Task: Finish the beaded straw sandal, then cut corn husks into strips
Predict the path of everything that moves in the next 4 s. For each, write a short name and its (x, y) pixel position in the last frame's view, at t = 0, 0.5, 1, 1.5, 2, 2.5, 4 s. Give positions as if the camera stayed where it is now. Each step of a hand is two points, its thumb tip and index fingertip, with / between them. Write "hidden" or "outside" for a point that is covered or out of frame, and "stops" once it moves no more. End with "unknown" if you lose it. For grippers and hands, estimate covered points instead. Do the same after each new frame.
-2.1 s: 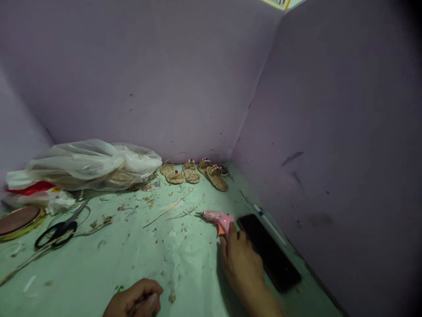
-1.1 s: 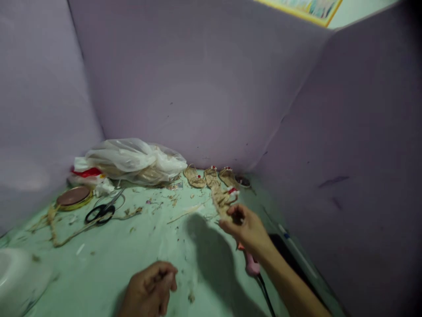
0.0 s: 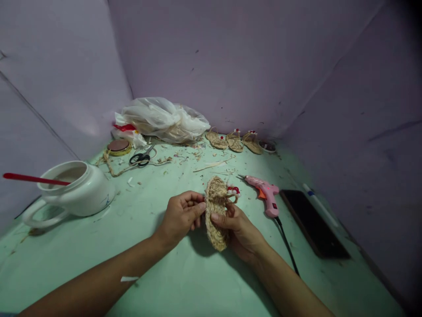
woven straw sandal with red and white beads: (217, 213) (224, 204) (219, 209) (212, 211) (204, 201) (211, 199) (214, 199)
left hand: (210, 204)/(205, 202) (212, 217)/(211, 221) (204, 210)/(202, 219) (200, 212)/(200, 194) (192, 201)/(191, 186) (201, 213)/(208, 212) (201, 207)/(202, 213)
right hand: (211, 218)/(208, 205) (215, 208)/(219, 196) (212, 215)/(213, 200) (217, 205)/(211, 215) (216, 214)/(212, 209) (218, 215)/(211, 214) (216, 218)/(211, 218)

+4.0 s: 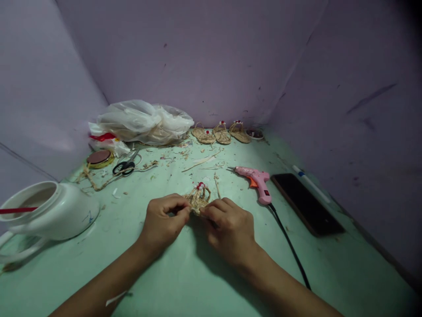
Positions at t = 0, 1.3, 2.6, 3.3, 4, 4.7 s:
left hand: (188, 209)/(190, 215) (173, 189)/(174, 197) (182, 213)/(181, 218) (180, 213)/(180, 218) (185, 217)/(181, 227) (180, 201)/(177, 209)
right hand: (206, 217)/(201, 219) (210, 212)/(205, 216) (202, 219)/(194, 217) (206, 217)/(197, 220) (200, 222)/(207, 223) (212, 217)/(214, 203)

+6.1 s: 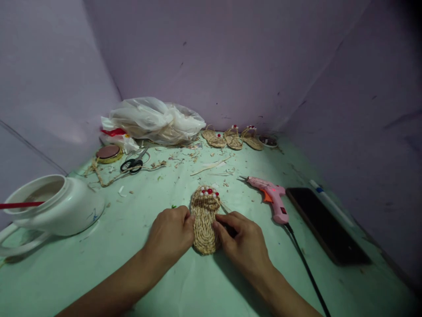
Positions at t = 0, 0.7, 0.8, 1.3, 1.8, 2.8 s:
right hand: (218, 224)/(212, 220) (215, 220)/(210, 223) (216, 220)/(211, 223) (219, 220)/(215, 222) (212, 218)/(209, 220) (226, 217)/(231, 230)

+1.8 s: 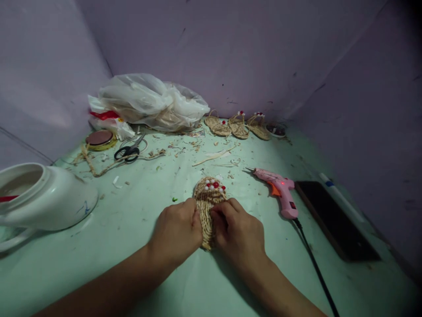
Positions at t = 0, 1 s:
right hand: (216, 213)/(213, 214) (233, 213)/(238, 226)

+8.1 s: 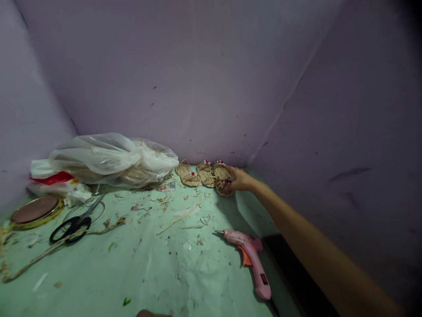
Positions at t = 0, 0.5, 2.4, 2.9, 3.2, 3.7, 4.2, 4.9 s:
pink hot glue gun: (249, 247) (249, 247) (283, 216) (290, 220) (268, 205) (267, 249) stops
long dried corn husk strip: (177, 220) (177, 220) hidden hidden (147, 248) (128, 257) (116, 226) (116, 226)
right hand: (225, 185)/(224, 171) (227, 198)/(233, 191) (286, 230)/(279, 229) (282, 228)/(280, 223) (272, 190)/(267, 188) (244, 236)/(241, 225) (179, 297)/(181, 270) (171, 316)/(169, 311)

